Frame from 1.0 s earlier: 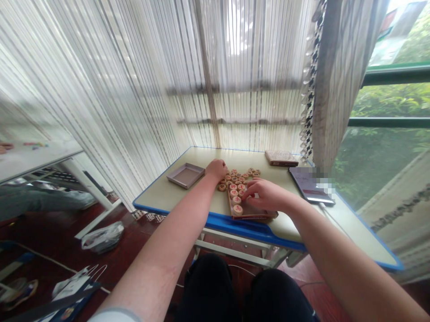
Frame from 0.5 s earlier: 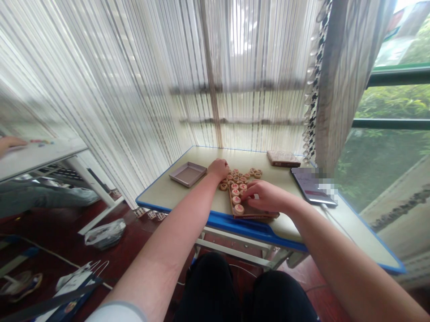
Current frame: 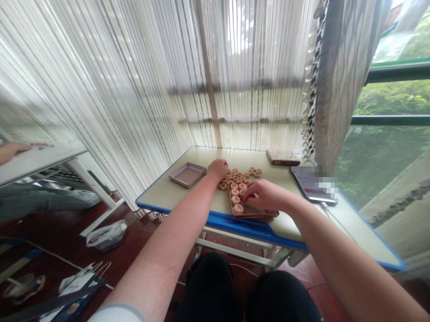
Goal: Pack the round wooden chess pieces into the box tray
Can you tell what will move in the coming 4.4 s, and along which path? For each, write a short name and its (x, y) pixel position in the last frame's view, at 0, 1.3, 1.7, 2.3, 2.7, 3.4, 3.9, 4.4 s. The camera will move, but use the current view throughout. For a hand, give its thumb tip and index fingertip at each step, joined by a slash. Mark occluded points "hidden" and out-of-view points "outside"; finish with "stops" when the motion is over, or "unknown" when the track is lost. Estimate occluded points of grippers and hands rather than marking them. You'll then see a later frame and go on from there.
round wooden chess piece: hidden (246, 166) (250, 168) (259, 193) (255, 203) (250, 204) (247, 204) (246, 204)
left hand: (227, 164)/(228, 166) (246, 167)/(245, 162) (250, 169)/(250, 164) (226, 167)/(227, 161) (227, 176)/(227, 172) (231, 183)/(234, 182) stops
right hand: (250, 200)/(244, 206) (253, 176)/(251, 169) (253, 172)/(252, 165) (259, 196)/(261, 192) (258, 207)/(258, 201) (253, 207)/(254, 205) (249, 206)/(252, 203) (248, 206)/(248, 205)

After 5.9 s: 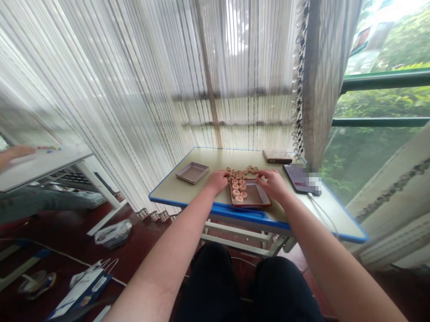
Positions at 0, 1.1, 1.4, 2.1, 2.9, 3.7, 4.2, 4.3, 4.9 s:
round wooden chess piece: (226, 175) (228, 172) (239, 175) (251, 183) (250, 194) (244, 192) hidden hidden hidden
left hand: (225, 178)/(232, 175) (229, 173)/(230, 171) (240, 177)/(238, 173) (229, 170)/(231, 167) (228, 169)/(227, 171) (228, 171)/(228, 171) (226, 172)/(226, 171) stops
right hand: (257, 177)/(253, 174) (259, 180)/(255, 178) (252, 181)/(249, 174) (251, 186)/(251, 183) (252, 195)/(253, 193) (245, 195)/(244, 191) (257, 182)/(253, 177) (258, 181)/(255, 175) (246, 172)/(244, 171)

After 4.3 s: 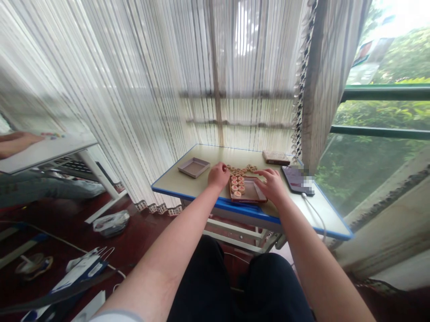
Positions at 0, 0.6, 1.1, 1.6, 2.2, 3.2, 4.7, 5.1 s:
round wooden chess piece: hidden (244, 172) (251, 161) (246, 174) (248, 175) (247, 181) (250, 187) (246, 192)
right hand: (256, 178)/(254, 173) (245, 170)/(243, 169) (250, 164)/(250, 160) (248, 174)/(249, 172) (250, 175)/(250, 176) (252, 186)/(248, 183) (254, 188)/(250, 187) (250, 194)/(247, 191)

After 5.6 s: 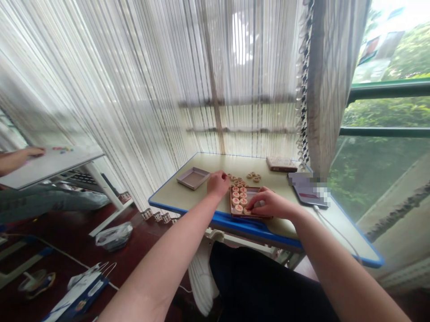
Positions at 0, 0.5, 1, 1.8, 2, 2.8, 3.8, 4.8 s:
round wooden chess piece: hidden hidden hidden (260, 182) (264, 187) (254, 200) (246, 209) (241, 206)
right hand: (254, 211)/(249, 208) (251, 211)/(248, 209) (250, 211)/(248, 208) (258, 184)/(261, 186) (263, 188)/(263, 188) (253, 204)/(253, 200) (249, 214)/(247, 208) (240, 206)/(238, 202)

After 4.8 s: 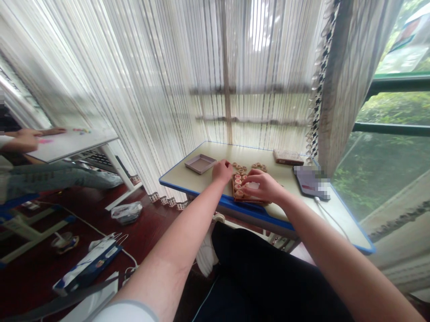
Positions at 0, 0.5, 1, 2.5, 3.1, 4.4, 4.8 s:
right hand: (243, 190)/(241, 186) (239, 193)/(241, 192) (255, 191)/(258, 196) (240, 195)/(239, 192) (240, 193)/(239, 190) (252, 183)/(248, 185) (250, 182)/(248, 181)

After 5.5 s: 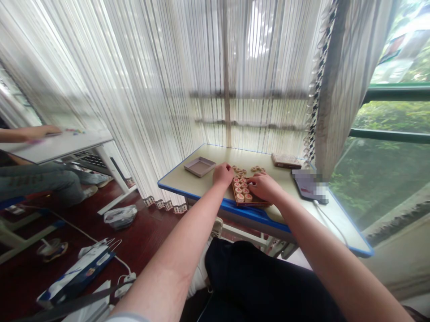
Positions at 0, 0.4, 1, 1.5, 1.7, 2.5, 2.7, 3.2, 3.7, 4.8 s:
round wooden chess piece: hidden hidden hidden hidden hidden (259, 175) (259, 175) (259, 175) (259, 175) (252, 179)
left hand: (231, 168)/(231, 170) (229, 169)/(229, 171) (229, 167)/(229, 168) (233, 159)/(230, 162) (236, 163)/(236, 161) (244, 172)/(245, 172) (244, 170)/(244, 170) (243, 169)/(243, 171) (233, 173)/(233, 175) (235, 177)/(233, 179)
right hand: (251, 185)/(247, 184) (262, 179)/(259, 176) (264, 180)/(261, 180) (268, 169)/(266, 172) (259, 173)/(256, 171) (275, 167)/(270, 163) (274, 172)/(268, 168) (266, 173)/(266, 173) (265, 174)/(266, 174) (254, 183)/(251, 180)

